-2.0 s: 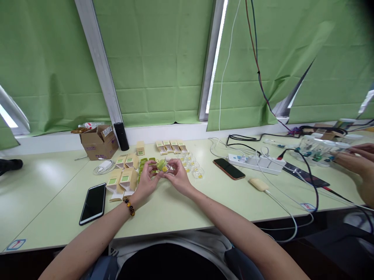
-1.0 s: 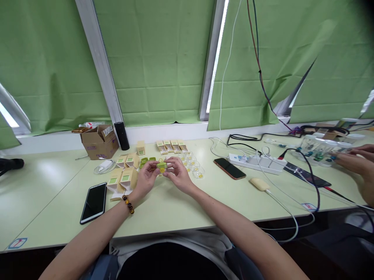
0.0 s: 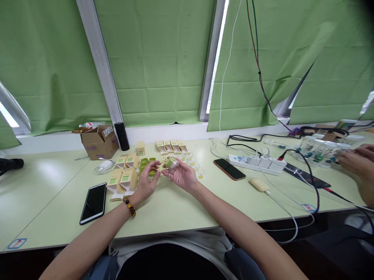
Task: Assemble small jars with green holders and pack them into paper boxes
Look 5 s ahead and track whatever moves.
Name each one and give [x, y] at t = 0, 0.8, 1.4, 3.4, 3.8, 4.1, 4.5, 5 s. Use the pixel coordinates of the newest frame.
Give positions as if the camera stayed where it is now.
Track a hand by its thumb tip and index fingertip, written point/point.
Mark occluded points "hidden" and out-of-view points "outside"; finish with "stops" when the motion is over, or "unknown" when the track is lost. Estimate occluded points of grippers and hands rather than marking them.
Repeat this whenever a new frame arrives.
small clear jar with green top: [170, 164] [167, 164] [162, 176] [166, 187] stops
cream paper box with green label: [161, 146] [161, 146] [161, 146] [162, 146] [154, 138] [177, 152] [178, 152] [169, 158]
left hand: [160, 172]/[159, 163] [157, 168]/[158, 163] [165, 180]/[163, 171] [165, 150]/[165, 148] [156, 152]/[161, 144] [159, 177]/[171, 168] [162, 178]/[169, 173] [165, 167]/[163, 155]
right hand: [177, 160]/[170, 158] [171, 166]/[172, 157] [177, 170]/[170, 158] [173, 166]/[170, 167] [173, 160]/[173, 160] [182, 152]/[174, 150] [176, 157]/[173, 152] [166, 166]/[169, 153]

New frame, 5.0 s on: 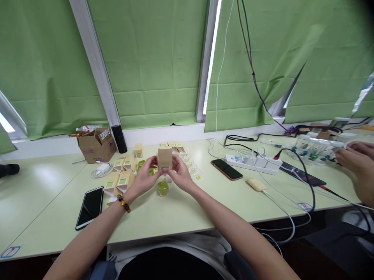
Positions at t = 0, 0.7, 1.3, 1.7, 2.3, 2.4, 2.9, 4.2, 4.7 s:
cream paper box with green label: [165, 159] [160, 174] [159, 164] [158, 165] [161, 165] [161, 165] [162, 166] [159, 166] [158, 167]
left hand: [163, 169]/[160, 157] [150, 175]/[152, 175] [157, 170]/[147, 156] [153, 167]/[155, 162] [157, 170]/[158, 163] [157, 170]/[159, 163] [157, 171]/[159, 164] [158, 171]/[156, 163] [157, 169]/[155, 164]
right hand: [163, 168]/[166, 155] [167, 174]/[169, 161] [164, 172]/[168, 157] [165, 172]/[161, 164] [164, 171]/[163, 161] [164, 171]/[163, 161] [164, 170]/[163, 162] [164, 173]/[162, 162] [161, 177]/[161, 163]

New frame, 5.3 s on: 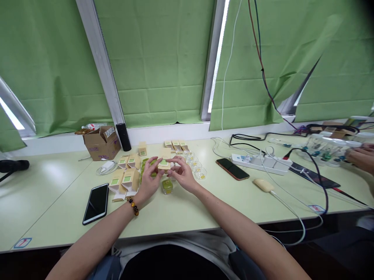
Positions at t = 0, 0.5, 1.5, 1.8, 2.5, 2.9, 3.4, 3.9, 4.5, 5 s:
small clear jar with green top: [167, 187] [167, 187] [167, 187] [167, 186] [175, 169] [175, 167] [173, 163] [166, 170] [166, 179] [164, 182]
cream paper box with green label: [165, 164] [164, 166] [155, 161] [153, 160] [160, 174] [164, 183] [164, 185] [165, 187] stops
left hand: [163, 169]/[162, 159] [162, 169]/[163, 161] [155, 163]/[148, 154] [153, 160]/[152, 152] unknown
right hand: [167, 171]/[166, 162] [167, 170]/[166, 163] [167, 179]/[159, 170] [167, 191]/[162, 177] [175, 168]/[173, 165] [174, 165]/[172, 163] [174, 164]/[171, 158] [167, 175]/[163, 165] [167, 184]/[166, 178] [166, 177]/[166, 180]

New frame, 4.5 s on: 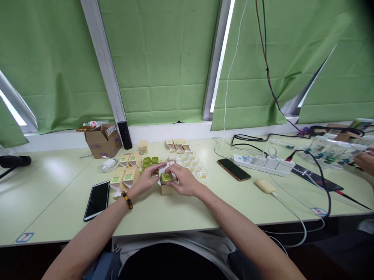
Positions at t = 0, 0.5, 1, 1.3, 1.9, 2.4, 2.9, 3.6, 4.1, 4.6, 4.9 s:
left hand: [159, 179]/[167, 164] [159, 179]/[168, 164] [159, 179]/[168, 164] [160, 176]/[168, 165] [164, 177]/[160, 171] [164, 177]/[163, 173] [162, 178]/[164, 177] [161, 183]/[163, 184] [163, 184]/[162, 188] [158, 173]/[156, 180] [159, 171]/[157, 177]
right hand: [167, 182]/[167, 177] [167, 176]/[166, 179] [166, 179]/[166, 181] [170, 171]/[169, 171] [171, 175]/[171, 165] [168, 178]/[169, 167] [172, 178]/[170, 176] [172, 182]/[172, 182] [171, 183]/[175, 187] [175, 184]/[179, 180] [177, 178]/[180, 178]

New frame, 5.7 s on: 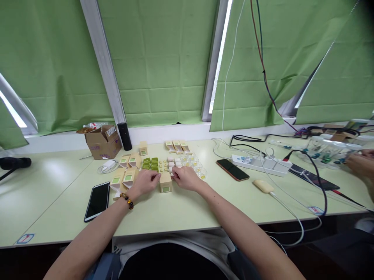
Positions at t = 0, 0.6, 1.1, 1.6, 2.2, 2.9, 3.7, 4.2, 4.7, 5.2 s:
cream paper box with green label: [165, 183] [166, 182] [163, 158] [156, 152] [152, 148] stops
left hand: [160, 174]/[153, 183] [167, 181]/[168, 170] [161, 165]/[168, 154] [152, 151]/[156, 146] [157, 158]/[159, 154] unknown
right hand: [174, 176]/[177, 178] [181, 171]/[179, 171] [179, 167]/[179, 168] [178, 168]/[177, 169] [174, 172]/[174, 172] [173, 172]/[173, 173] [172, 173]/[172, 174] [173, 173]/[173, 174] [172, 173]/[172, 174] [164, 190]/[166, 189]

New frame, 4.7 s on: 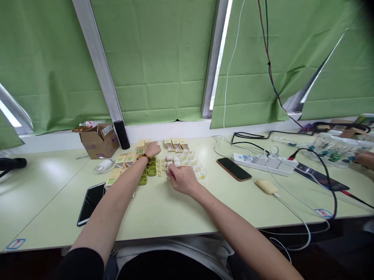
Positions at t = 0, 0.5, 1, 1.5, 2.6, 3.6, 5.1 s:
green square plastic holder: [143, 180] [143, 180] [143, 180] [146, 181] [164, 166] [162, 165] [154, 165]
left hand: [161, 146]/[160, 144] [139, 158]/[143, 163] [144, 181]/[141, 180] [141, 181]/[140, 185] [154, 168]/[163, 160] [163, 171]/[160, 160] [158, 169]/[154, 159]
right hand: [171, 173]/[170, 174] [162, 191]/[164, 190] [161, 194]/[164, 193] [160, 189]/[161, 185] [165, 171]/[166, 163] [163, 170]/[166, 174] [165, 173]/[164, 173]

